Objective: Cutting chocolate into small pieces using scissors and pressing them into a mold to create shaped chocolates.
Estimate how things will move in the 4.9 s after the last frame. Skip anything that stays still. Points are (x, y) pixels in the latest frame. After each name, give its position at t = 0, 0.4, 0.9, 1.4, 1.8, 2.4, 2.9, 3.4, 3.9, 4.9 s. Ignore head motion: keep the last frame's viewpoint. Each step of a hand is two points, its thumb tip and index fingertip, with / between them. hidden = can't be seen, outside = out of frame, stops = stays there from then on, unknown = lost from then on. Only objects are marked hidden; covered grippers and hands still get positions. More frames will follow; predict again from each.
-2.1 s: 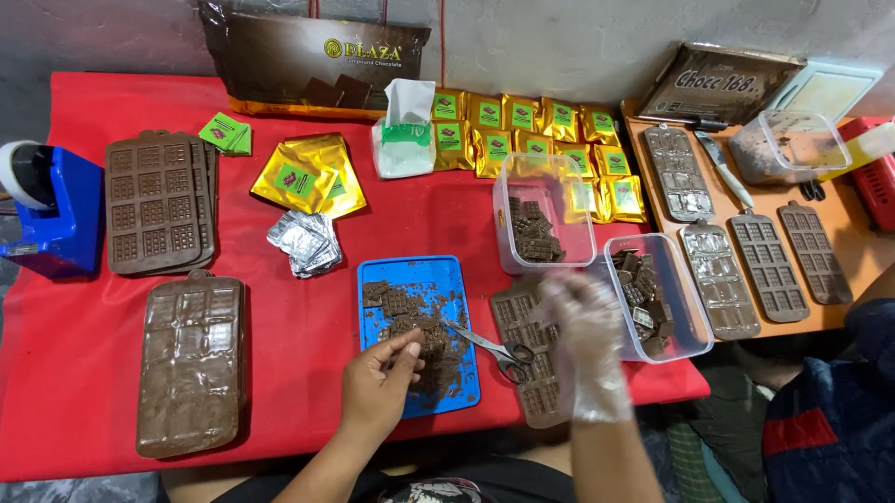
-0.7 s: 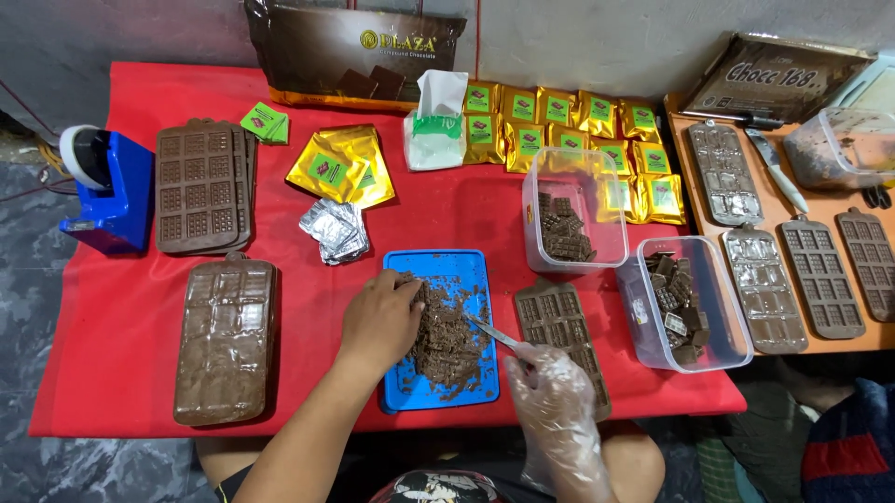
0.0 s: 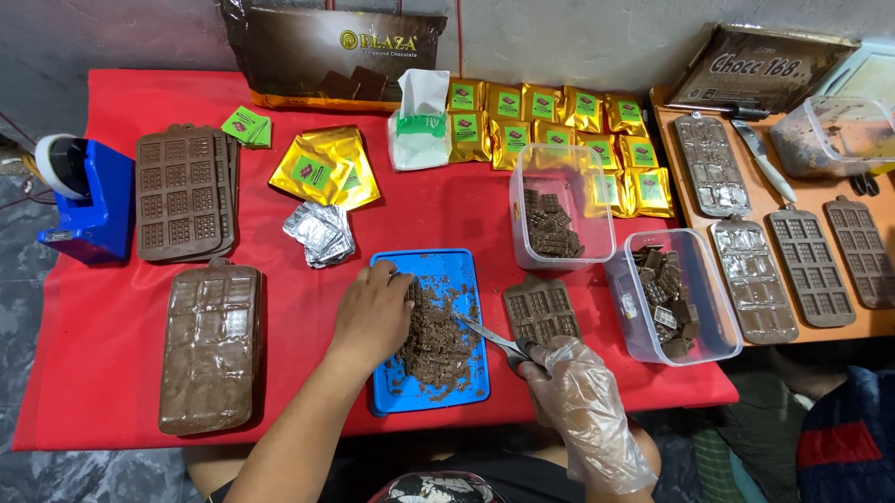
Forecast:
black-handled scissors: (503, 345) (506, 344) (489, 343) (488, 344) (490, 350) (483, 352) (487, 345) (486, 351) (494, 343) (511, 343)
left hand: (409, 304)/(408, 276) (427, 339)/(435, 314) (441, 370)/(459, 339) (439, 370)/(454, 329) (433, 364)/(438, 323) (442, 371)/(441, 324) (437, 370)/(440, 326) (430, 367)/(436, 323) (429, 373)/(442, 334) (413, 305)/(412, 301)
right hand: (526, 369)/(536, 350) (549, 375)/(547, 367) (505, 373)/(529, 345) (501, 378)/(530, 346) (506, 384)/(535, 353) (497, 387)/(519, 354) (502, 380)/(530, 348) (502, 387)/(529, 355) (508, 379)/(539, 348) (519, 381)/(547, 355)

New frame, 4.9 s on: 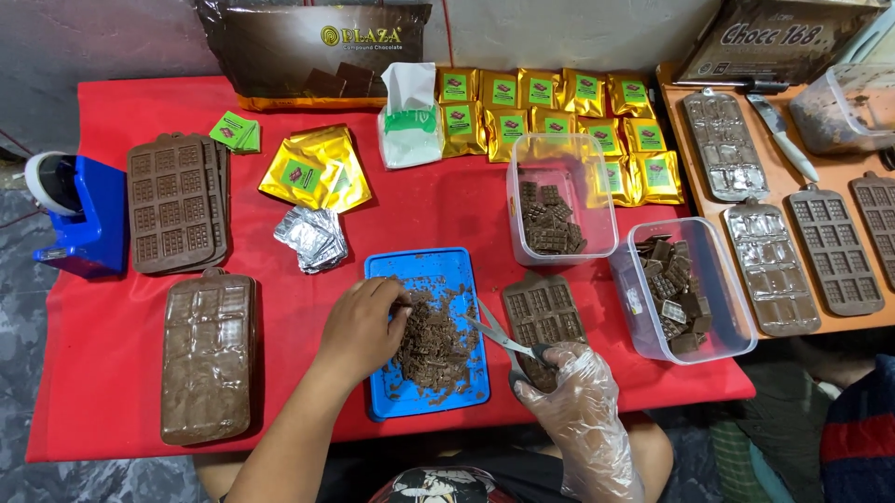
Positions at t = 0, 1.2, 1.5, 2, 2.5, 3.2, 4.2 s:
black-handled scissors: (509, 344) (463, 402) (463, 400) (461, 405) (461, 408) (459, 404) (461, 399)
patterned chocolate piece: (404, 299) (426, 338) (428, 334) (432, 339) (432, 343) stops
left hand: (405, 310)/(404, 305) (428, 353)/(431, 319) (427, 347)/(426, 317) (432, 350)/(430, 329) (435, 353)/(428, 336) stops
right hand: (519, 382)/(547, 355) (465, 431)/(455, 434) (466, 429)/(455, 436) (463, 442)/(454, 440) (463, 439)/(460, 442) (455, 434)/(470, 446) (454, 440)/(472, 441)

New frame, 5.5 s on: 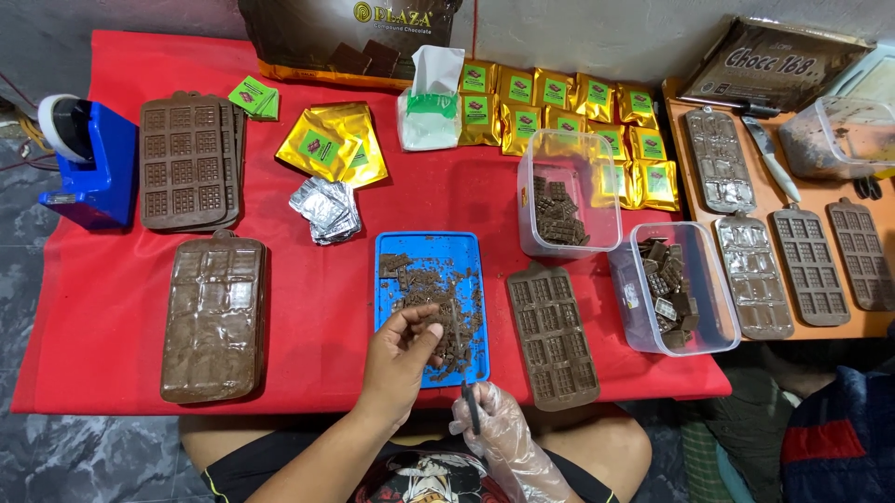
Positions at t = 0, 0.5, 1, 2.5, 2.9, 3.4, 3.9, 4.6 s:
left hand: (438, 329)/(437, 309) (434, 330)/(432, 296) (433, 332)/(428, 296) (436, 322)/(428, 305) (440, 324)/(431, 308) (438, 324)/(421, 316) (433, 321)/(427, 310) (435, 318)/(428, 302)
right hand: (460, 402)/(472, 413) (458, 411)/(462, 404) (458, 408)/(463, 405) (456, 407)/(473, 406) (454, 412)/(472, 407) (467, 391)/(475, 395) (463, 400)/(475, 403) (461, 411)/(464, 398)

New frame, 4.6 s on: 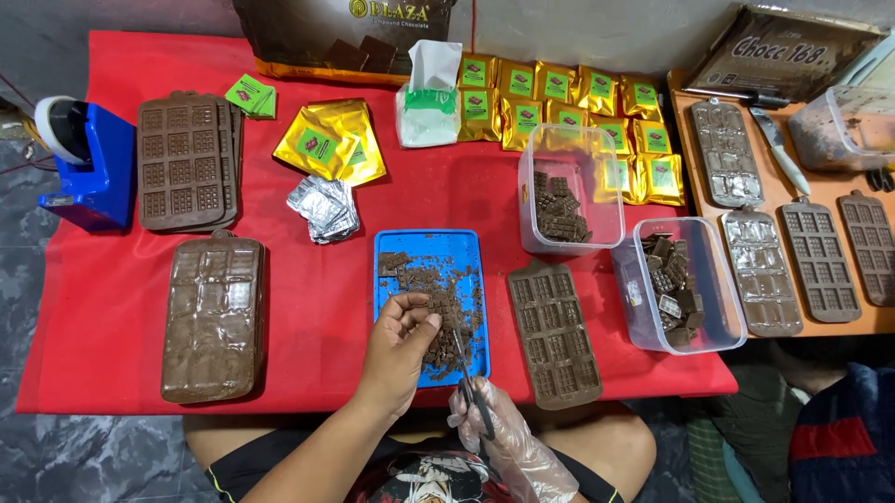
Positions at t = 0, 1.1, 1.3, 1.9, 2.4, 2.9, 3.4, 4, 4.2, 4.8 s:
black-handled scissors: (466, 374) (461, 374) (467, 375) (467, 367) (465, 373) (460, 376) (460, 378) (463, 379) (465, 374) (518, 322)
patterned chocolate piece: (435, 309) (436, 312) (435, 313) (433, 316) (428, 319) (431, 328) (431, 321) (430, 320) (429, 320) (411, 324)
left hand: (434, 318)/(427, 301) (435, 323)/(427, 308) (433, 323)/(423, 309) (431, 326)/(423, 312) (431, 330)/(428, 311) (419, 324)/(436, 309) (426, 327)/(427, 303) (427, 328)/(420, 302) (428, 326)/(415, 303) (418, 328)/(410, 313)
right hand: (461, 411)/(465, 397) (456, 414)/(475, 411) (456, 406)/(471, 403) (462, 407)/(473, 398) (461, 411)/(478, 408) (459, 401)/(475, 414) (456, 423)/(473, 413) (458, 423)/(477, 410) (465, 411)/(476, 406) (540, 347)/(560, 340)

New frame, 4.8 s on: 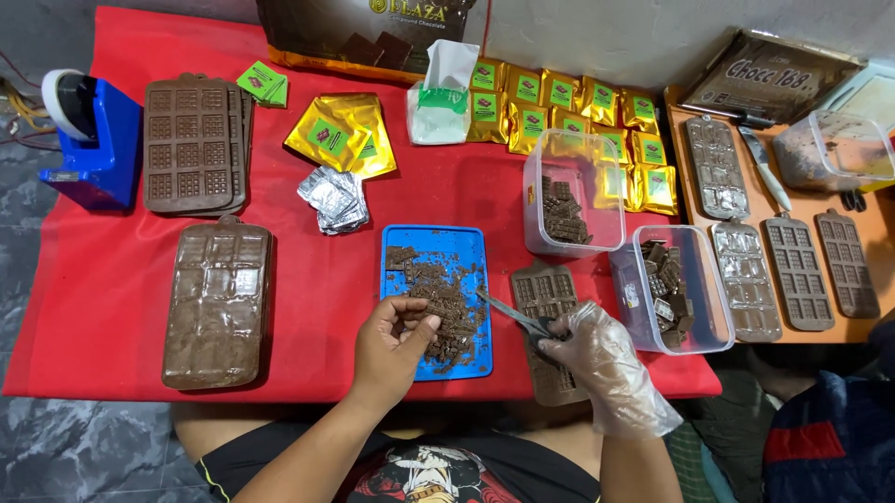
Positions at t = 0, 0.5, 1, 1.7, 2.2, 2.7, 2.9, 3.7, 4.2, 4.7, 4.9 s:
black-handled scissors: (520, 320) (512, 324) (513, 323) (516, 321) (516, 321) (516, 321) (512, 324) (512, 325) (519, 329) (501, 338) (499, 337)
patterned chocolate piece: (424, 316) (423, 310) (461, 311) (608, 214) (587, 225) hidden hidden hidden hidden hidden hidden
small chocolate fragment: hidden hidden hidden hidden hidden hidden hidden (379, 232) (418, 284) (423, 287) hidden
left hand: (431, 320)/(422, 305) (431, 315)/(424, 302) (456, 322)/(453, 309) (442, 305)/(439, 302) (409, 269)/(406, 253) (403, 260)/(399, 245) (400, 258)/(402, 237) (371, 237)/(375, 225) (419, 289)/(427, 276) (424, 291)/(423, 296) (440, 310)/(435, 315)
right hand: (542, 344)/(560, 338) (542, 344)/(546, 341) (471, 320)/(477, 309) (612, 212)/(620, 204) (591, 225)/(594, 224) (552, 296)/(559, 293) (537, 352)/(546, 330) (537, 345)/(545, 330) (551, 356)/(559, 339) (507, 362)/(528, 371) (509, 365)/(524, 370)

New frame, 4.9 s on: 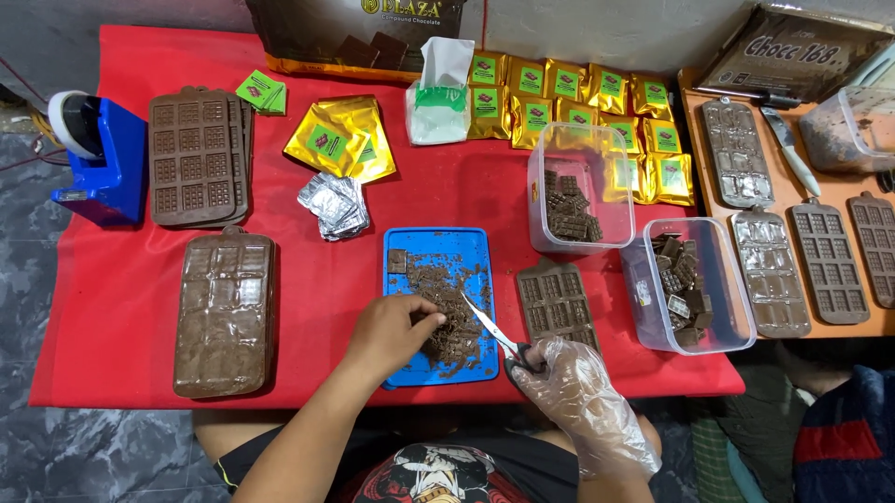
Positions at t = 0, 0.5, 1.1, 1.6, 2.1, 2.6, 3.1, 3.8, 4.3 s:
black-handled scissors: (503, 341) (508, 336) (511, 336) (509, 337) (507, 336) (504, 330) (508, 372) (475, 374) (476, 375)
square chocolate piece: (397, 261) (397, 261) (395, 260) (397, 266) (399, 280) (401, 280) (430, 311) (445, 309) (447, 312)
left hand: (441, 316)/(438, 320) (395, 279)/(408, 258) (385, 257)/(383, 258) (394, 273)/(389, 267) (399, 290)/(397, 256) (401, 288)/(400, 281) (447, 317)/(442, 299) (451, 314)/(447, 306) (450, 315)/(446, 306)
right hand: (515, 368)/(531, 374) (519, 367)/(535, 373) (520, 364)/(535, 367) (519, 363)/(533, 366) (519, 366)/(530, 365) (515, 362)/(543, 345) (502, 375)/(501, 376) (481, 398)/(466, 405) (484, 399)/(470, 405)

